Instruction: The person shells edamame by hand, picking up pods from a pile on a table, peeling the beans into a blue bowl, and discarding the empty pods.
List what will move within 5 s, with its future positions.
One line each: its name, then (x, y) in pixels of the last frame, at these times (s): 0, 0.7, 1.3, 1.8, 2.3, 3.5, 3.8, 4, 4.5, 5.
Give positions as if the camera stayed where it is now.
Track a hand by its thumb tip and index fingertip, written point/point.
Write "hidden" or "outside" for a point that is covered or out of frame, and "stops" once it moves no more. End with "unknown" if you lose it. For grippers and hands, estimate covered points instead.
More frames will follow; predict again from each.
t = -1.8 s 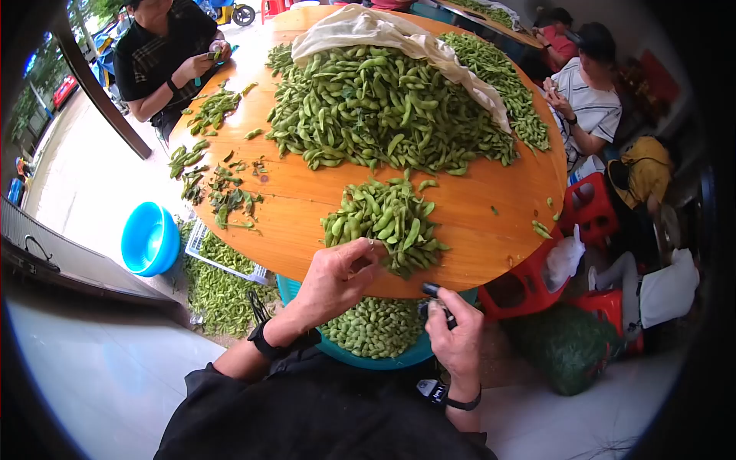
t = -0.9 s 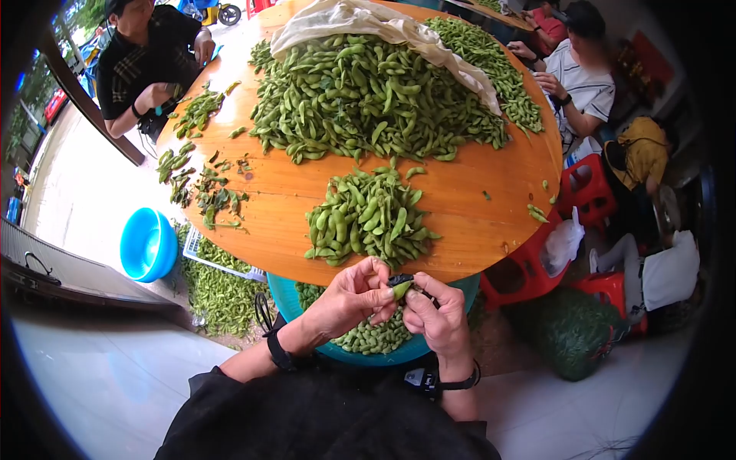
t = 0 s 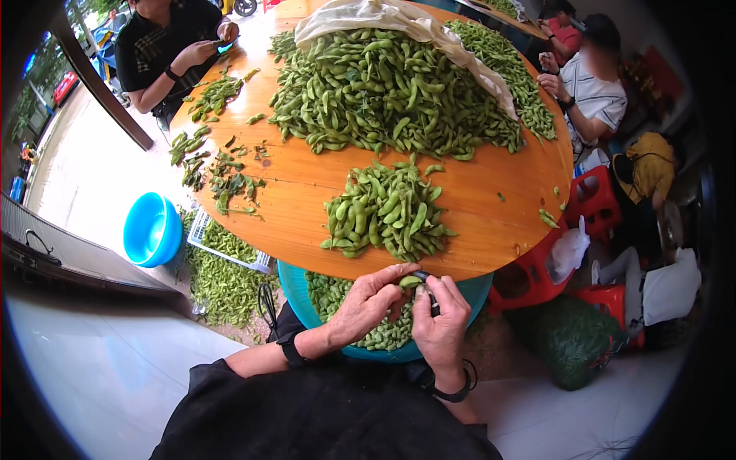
small black shelling tool: (423, 279) (471, 281) (416, 282) (416, 286) (418, 288) (417, 282) (424, 283) (424, 284) (538, 304) (455, 283)
green edamame pod: hidden hidden (414, 273) (413, 281) (416, 292) (399, 281) (409, 286) (409, 287) (525, 295) hidden
left hand: (395, 289)/(417, 271) (356, 227)/(346, 221) (403, 292)/(398, 281) (401, 299)/(393, 291) (409, 295)/(400, 294) (403, 296)/(417, 289) (398, 290)/(412, 291) (399, 294)/(414, 290) (385, 300)/(388, 287) (368, 239)/(362, 228)
right hand: (424, 290)/(425, 281) (471, 294)/(472, 278) (421, 288)/(409, 277) (422, 292)/(411, 283) (419, 301)/(415, 292) (415, 296)/(415, 282) (423, 295)/(421, 287) (423, 298)/(427, 285) (537, 310)/(543, 299) (459, 295)/(459, 279)

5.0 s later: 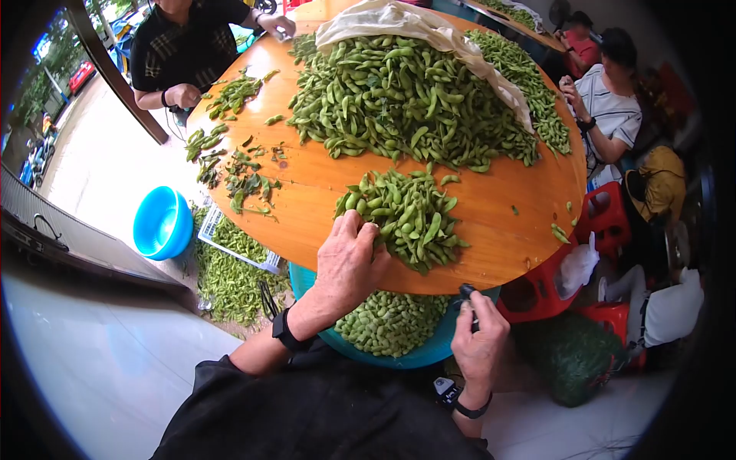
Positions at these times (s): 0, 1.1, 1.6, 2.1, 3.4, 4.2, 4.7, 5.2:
small black shelling tool: (466, 294) (428, 290) (423, 295) (423, 300) (536, 316) (464, 295) (485, 310) (443, 291)
green edamame pod: hidden (422, 298) (418, 304) (416, 304) (527, 315) hidden hidden hidden
green edamame pod: hidden (369, 259) (369, 259) (369, 259) (369, 257) hidden hidden (440, 301)
left hand: (382, 246)/(376, 235) (406, 298)/(410, 303) (417, 320)/(407, 306) (411, 302)/(414, 314) (368, 277)/(369, 266) (396, 329)/(403, 323) (407, 342)/(407, 334) (432, 307)/(431, 299)
right hand: (469, 306)/(469, 291) (432, 302)/(424, 289) (425, 308)/(425, 298) (421, 313)/(423, 301) (535, 323)/(540, 309) (465, 305)/(459, 292) (486, 317)/(481, 307) (443, 310)/(436, 296)

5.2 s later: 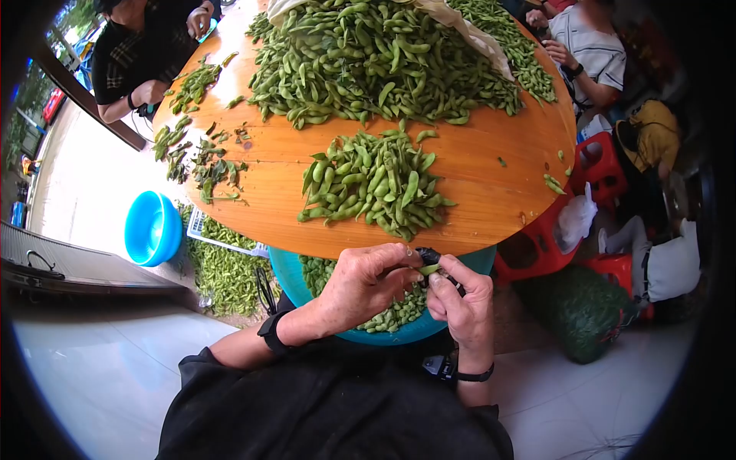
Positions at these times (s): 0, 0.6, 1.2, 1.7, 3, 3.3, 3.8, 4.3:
small black shelling tool: (429, 258) (417, 265) (422, 257) (481, 271) (437, 284) (450, 283) (471, 263) (402, 259)
green edamame pod: (428, 269) (419, 269) (415, 251) (467, 274) hidden hidden hidden hidden
green edamame pod: hidden hidden hidden hidden hidden hidden (375, 233) (401, 263)
left hand: (418, 277)/(416, 268) (408, 278)/(400, 263) (402, 272)/(414, 240) (395, 300)/(410, 275) (339, 224)/(336, 208) (336, 222)/(336, 208) (359, 245)/(355, 239) (390, 279)/(382, 272)
right hand: (431, 279)/(422, 264) (429, 276)/(417, 267) (422, 272)/(421, 260) (476, 283)/(476, 273) (427, 289)/(429, 263) (436, 296)/(439, 273) (468, 280)/(470, 265) (410, 275)/(398, 263)

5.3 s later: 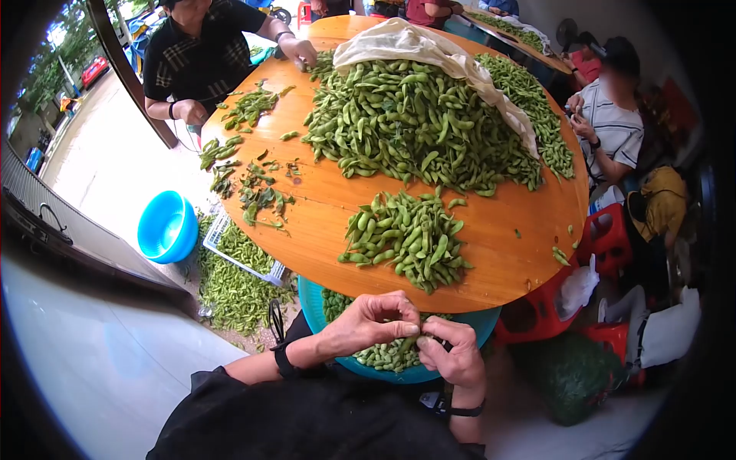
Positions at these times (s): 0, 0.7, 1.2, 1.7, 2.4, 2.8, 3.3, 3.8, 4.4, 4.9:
small black shelling tool: (435, 338) (424, 332) (417, 307) (420, 301) (434, 309) (530, 341) (472, 308) (439, 310) (440, 337) (437, 345)
green edamame pod: (417, 332) (411, 317) (405, 304) (408, 301) (419, 313) hidden hidden hidden hidden hidden
green edamame pod: hidden hidden hidden hidden hidden hidden (447, 297) (436, 314) (429, 325) (415, 348)
left hand: (416, 334)/(412, 336) (411, 323)/(415, 308) (400, 307)/(420, 301) (401, 302)/(414, 301) (408, 319)/(416, 326) (435, 280)/(435, 272) (428, 305)/(428, 297) (426, 325)/(421, 323) (428, 327)/(426, 312) (426, 332)/(422, 333)
right hand: (416, 344)/(412, 341) (420, 329)/(419, 317) (411, 321)/(415, 307) (418, 313)/(420, 301) (433, 319)/(432, 317) (525, 350)/(530, 337) (468, 322)/(466, 309) (444, 320)/(436, 307) (431, 335)/(432, 324) (424, 347)/(420, 344)

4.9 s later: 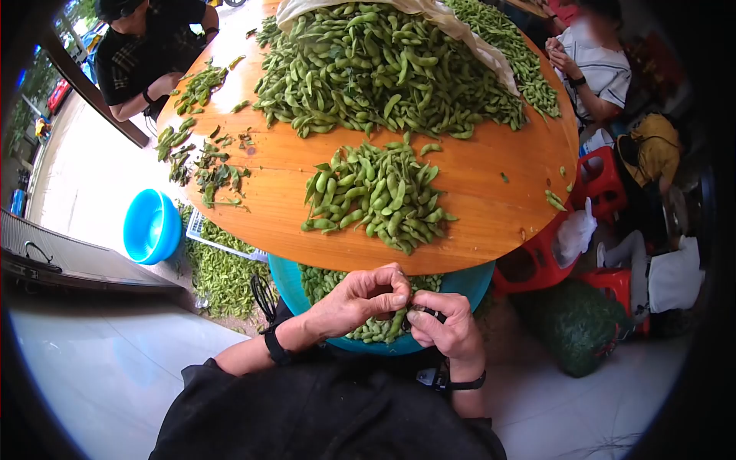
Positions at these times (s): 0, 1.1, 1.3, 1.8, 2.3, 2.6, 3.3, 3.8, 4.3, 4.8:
small black shelling tool: (423, 314) (417, 289) (413, 287) (416, 289) (529, 306) (464, 286) (414, 277) (412, 291) (413, 295) (406, 280)
green edamame pod: (398, 321) (406, 294) (399, 291) (403, 292) hidden hidden hidden hidden hidden hidden
green edamame pod: hidden hidden hidden hidden hidden hidden (416, 281) (407, 294) (402, 296) (393, 282)
left hand: (407, 302)/(403, 302) (393, 294)/(415, 285) (397, 293)/(416, 278) (398, 291)/(418, 282) (396, 247)/(393, 232) (381, 227)/(381, 215) (395, 289)/(395, 286) (408, 301)/(405, 285) (396, 303)/(403, 285) (390, 285)/(413, 270)
right hand: (408, 318)/(403, 314) (415, 303)/(418, 289) (411, 302)/(413, 289) (414, 302)/(418, 290) (528, 307)/(537, 294) (466, 295)/(468, 282) (422, 289)/(411, 277) (414, 307)/(414, 292) (414, 305)/(413, 292) (404, 296)/(405, 279)

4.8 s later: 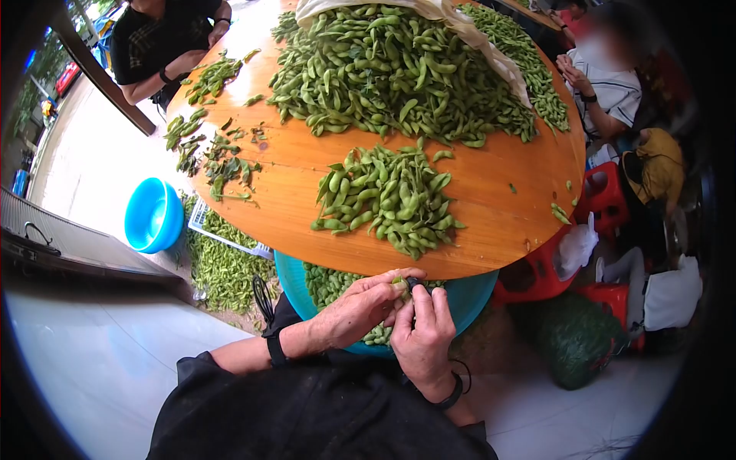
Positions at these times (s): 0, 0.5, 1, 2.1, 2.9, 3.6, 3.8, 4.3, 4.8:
small black shelling tool: (414, 284) (413, 285) (424, 290) (450, 284) (426, 286) (421, 293) (417, 307) (415, 332) (417, 301)
green edamame pod: hidden hidden hidden (440, 251) (423, 290) (418, 297) (421, 318) (399, 339) (405, 301)
left hand: (398, 288)/(420, 274) (393, 292)/(410, 281) (398, 291)/(408, 305) (415, 260)/(427, 253) (404, 303)/(411, 297) (405, 313)/(401, 303) (405, 317)/(409, 295) (407, 319)/(405, 322) (401, 310)/(404, 289)
right hand: (411, 300)/(413, 284) (412, 302)/(412, 287) (417, 299)/(414, 293) (447, 296)/(445, 284) (425, 298)/(417, 291) (424, 304)/(417, 291) (431, 315)/(422, 294) (412, 339)/(405, 335) (415, 314)/(415, 305)

